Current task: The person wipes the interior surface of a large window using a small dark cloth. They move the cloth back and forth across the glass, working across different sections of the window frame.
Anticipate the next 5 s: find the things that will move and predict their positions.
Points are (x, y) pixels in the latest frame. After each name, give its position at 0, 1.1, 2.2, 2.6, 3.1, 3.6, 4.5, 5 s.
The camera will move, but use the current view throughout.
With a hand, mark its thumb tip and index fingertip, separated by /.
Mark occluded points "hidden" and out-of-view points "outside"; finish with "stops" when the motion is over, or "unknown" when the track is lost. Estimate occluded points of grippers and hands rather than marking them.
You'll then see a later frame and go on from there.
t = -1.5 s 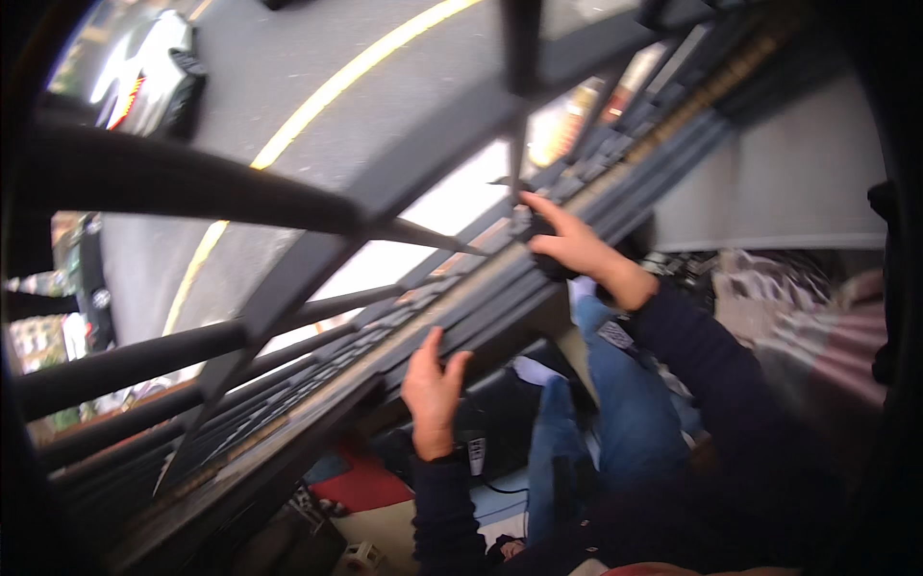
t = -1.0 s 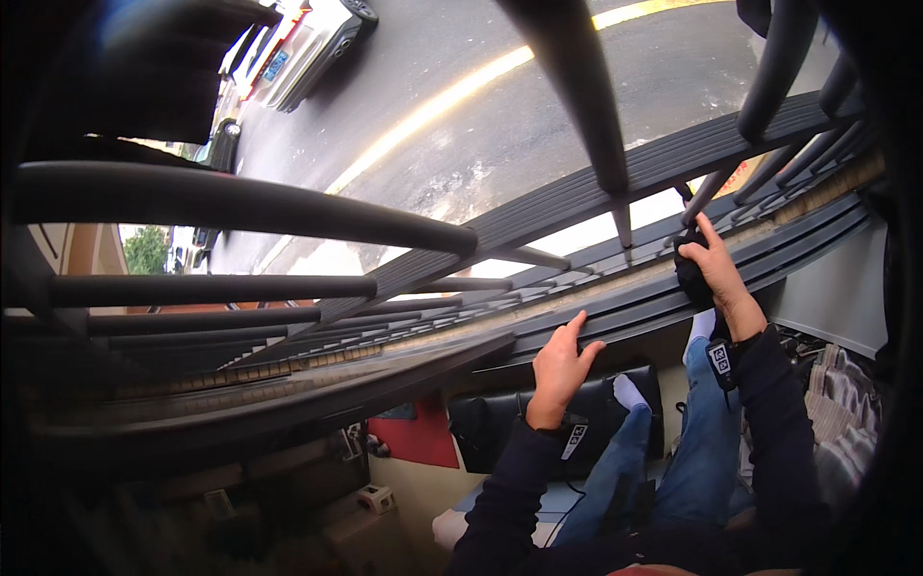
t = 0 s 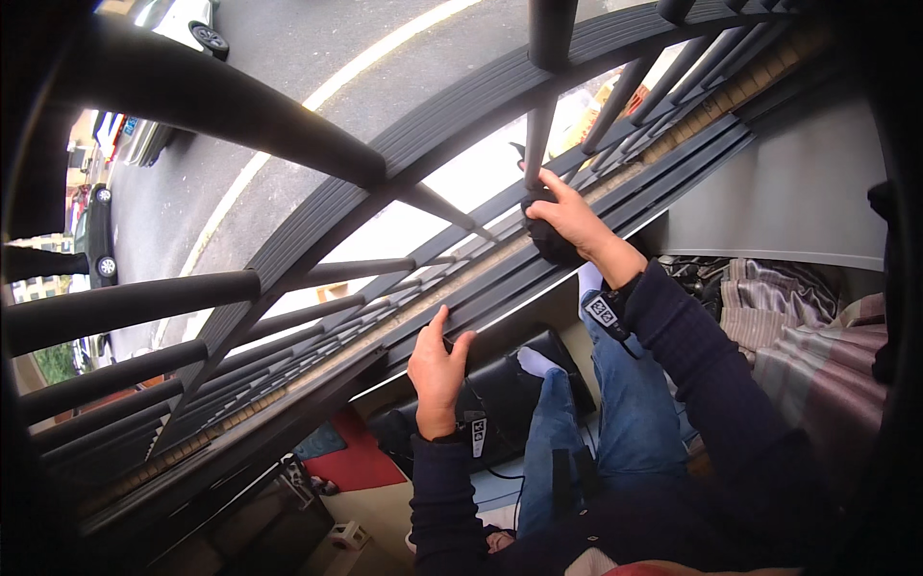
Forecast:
small black cloth: (544, 230) (580, 323) (568, 360) (565, 324) (548, 201) (522, 222) (513, 218) (530, 222)
small black cloth: hidden (513, 358) (506, 379) (557, 393) (481, 358) hidden hidden hidden
left hand: (469, 336)/(443, 310) (512, 310)/(514, 288) (510, 328)/(520, 324) (566, 355)/(572, 340) (485, 334)/(463, 312) (453, 343)/(426, 319) (459, 341)/(428, 319) (462, 339)/(428, 317)
right hand: (536, 219)/(528, 177) (586, 296)/(521, 287) (576, 383)/(554, 358) (555, 335)/(540, 304) (549, 202)/(540, 161) (521, 249)/(541, 200) (526, 236)/(522, 184) (532, 244)/(529, 191)

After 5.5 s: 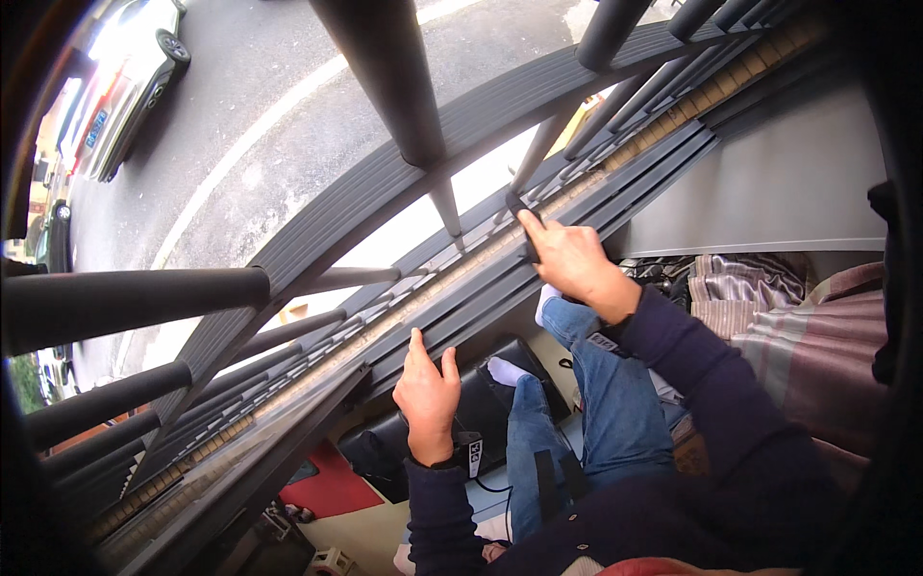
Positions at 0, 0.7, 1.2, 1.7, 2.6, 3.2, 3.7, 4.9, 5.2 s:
small black cloth: (526, 230) (535, 209) (480, 252) (491, 229) (471, 250) (474, 241) (472, 242) (463, 244) (515, 216)
right hand: (540, 258)/(529, 209) (529, 214)/(511, 189) (476, 265)/(495, 219) (491, 260)/(487, 209) (493, 273)/(478, 222) (500, 263)/(481, 233) (494, 262)/(481, 239) (490, 260)/(463, 237) (540, 228)/(511, 219)

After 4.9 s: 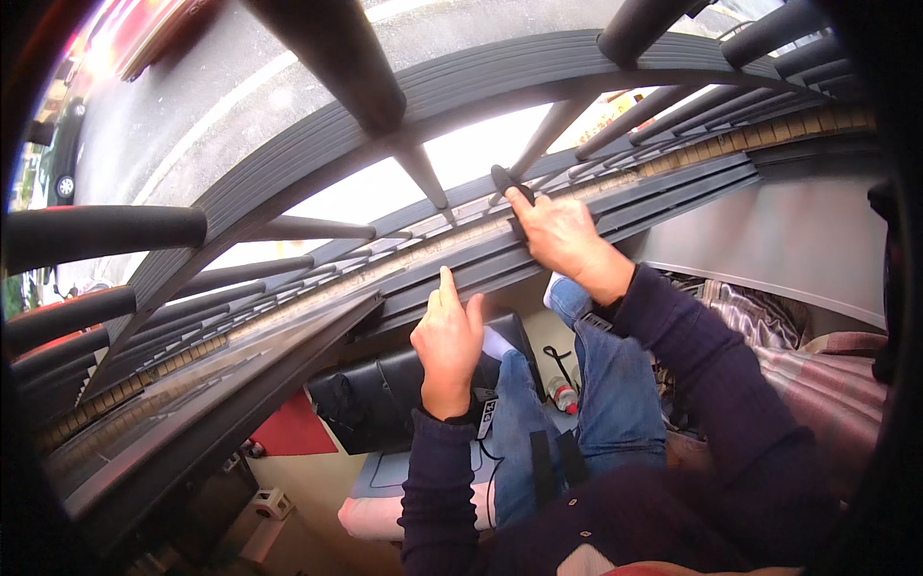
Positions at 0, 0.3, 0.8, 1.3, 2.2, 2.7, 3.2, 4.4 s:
small black cloth: (512, 194) (568, 182) (530, 202) (526, 200) (521, 210) (497, 195) (502, 203) (490, 193)
left hand: (478, 296)/(443, 268) (478, 298)/(445, 269) (476, 298)/(443, 268) (476, 297)/(445, 269) (427, 281)/(430, 269) stops
right hand: (534, 218)/(513, 187) (589, 201)/(563, 185) (535, 220)/(526, 174) (539, 232)/(532, 194) (530, 244)/(531, 198) (512, 227)/(506, 181) stops

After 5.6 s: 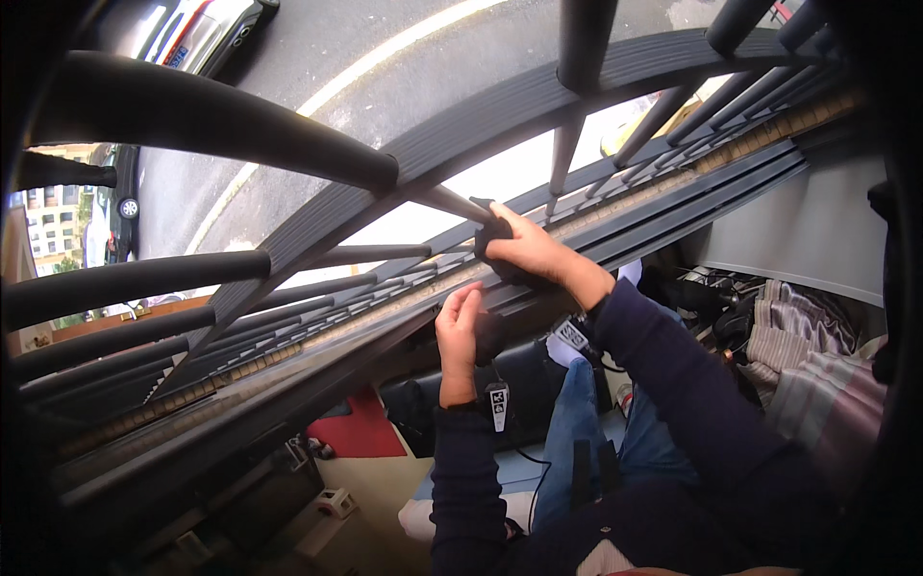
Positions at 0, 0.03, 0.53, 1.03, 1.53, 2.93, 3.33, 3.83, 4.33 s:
small black cloth: (495, 242) (494, 241) (514, 223) (514, 228) (547, 207) (566, 199) (567, 188) (597, 167) (625, 190)
small black cloth: (487, 336) (488, 336) (491, 334) (491, 337) (487, 339) (478, 337) (477, 335) (476, 448) (455, 366)
left hand: (475, 294)/(479, 285) (475, 293)/(479, 285) (475, 292)/(478, 283) (477, 294)/(480, 285) (472, 294)/(476, 284) (464, 291)/(470, 282) (463, 292)/(467, 284) (470, 413)/(469, 399) (454, 346)/(422, 317)
right hand: (493, 255)/(491, 213) (491, 253)/(487, 211) (539, 248)/(518, 221) (541, 252)/(521, 223) (567, 234)/(546, 200) (577, 227)/(568, 197) (583, 218)/(571, 185) (614, 207)/(598, 169) (646, 211)/(629, 183)

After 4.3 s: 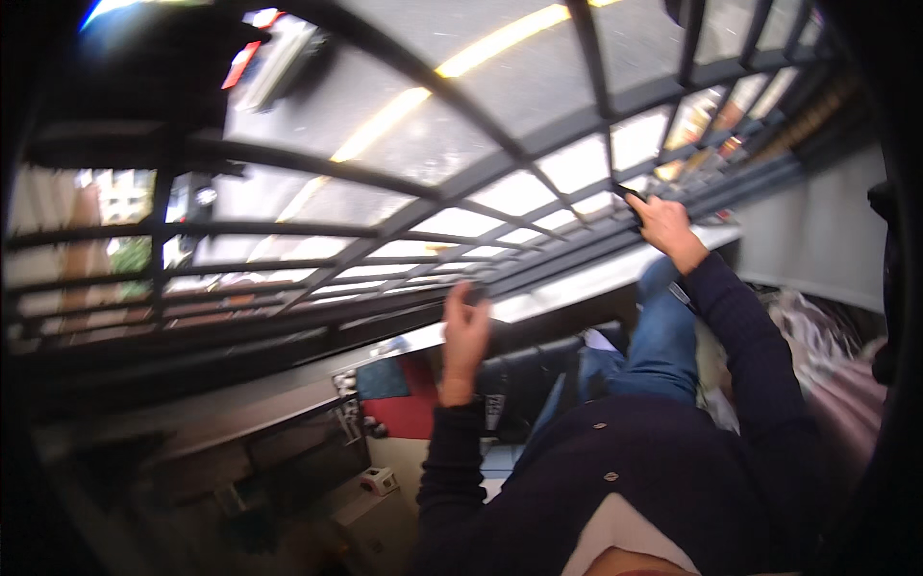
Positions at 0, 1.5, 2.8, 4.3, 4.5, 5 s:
small black cloth: (629, 202) (537, 221) (516, 236) (502, 247) (486, 240) (497, 245)
small black cloth: (486, 320) (490, 321) hidden (508, 310) stops
left hand: (486, 305)/(467, 285) (513, 294)/(490, 272) (525, 295)/(510, 280) stops
right hand: (647, 218)/(631, 196) (551, 247)/(539, 215) (527, 260)/(516, 238) (507, 272)/(505, 250) (489, 263)/(488, 235) (502, 268)/(497, 244)

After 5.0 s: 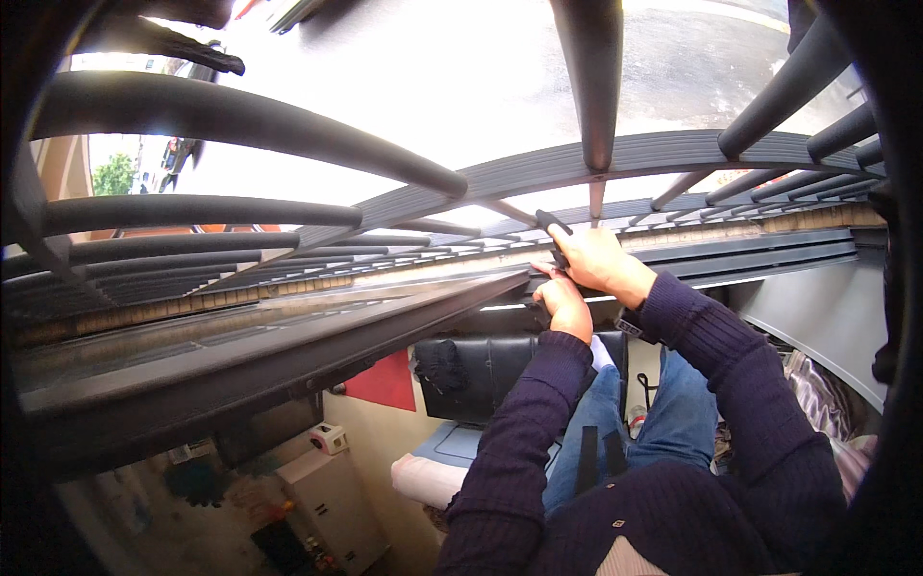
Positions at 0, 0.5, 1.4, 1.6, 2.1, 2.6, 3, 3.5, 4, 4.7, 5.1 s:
small black cloth: (554, 230) (549, 228) (565, 238) (563, 241) (543, 244) (524, 248) (503, 234) (523, 237) (503, 238) (511, 244) (515, 237)
left hand: (558, 289)/(546, 269) (556, 289)/(545, 267) (567, 295)/(556, 280) (565, 296)/(554, 287) (552, 299)/(534, 273) (541, 311)/(528, 270) (544, 313)/(528, 273) (543, 312)/(529, 276) (545, 314)/(529, 276) (542, 313)/(527, 276) (543, 317)/(519, 283)
right hand: (555, 260)/(553, 229) (547, 266)/(550, 224) (546, 275)/(537, 254) (539, 275)/(537, 249) (524, 249)/(519, 228) (532, 261)/(514, 228) (515, 253)/(493, 231) (529, 261)/(509, 236) (518, 253)/(496, 232) (525, 261)/(499, 246) (508, 256)/(492, 238)

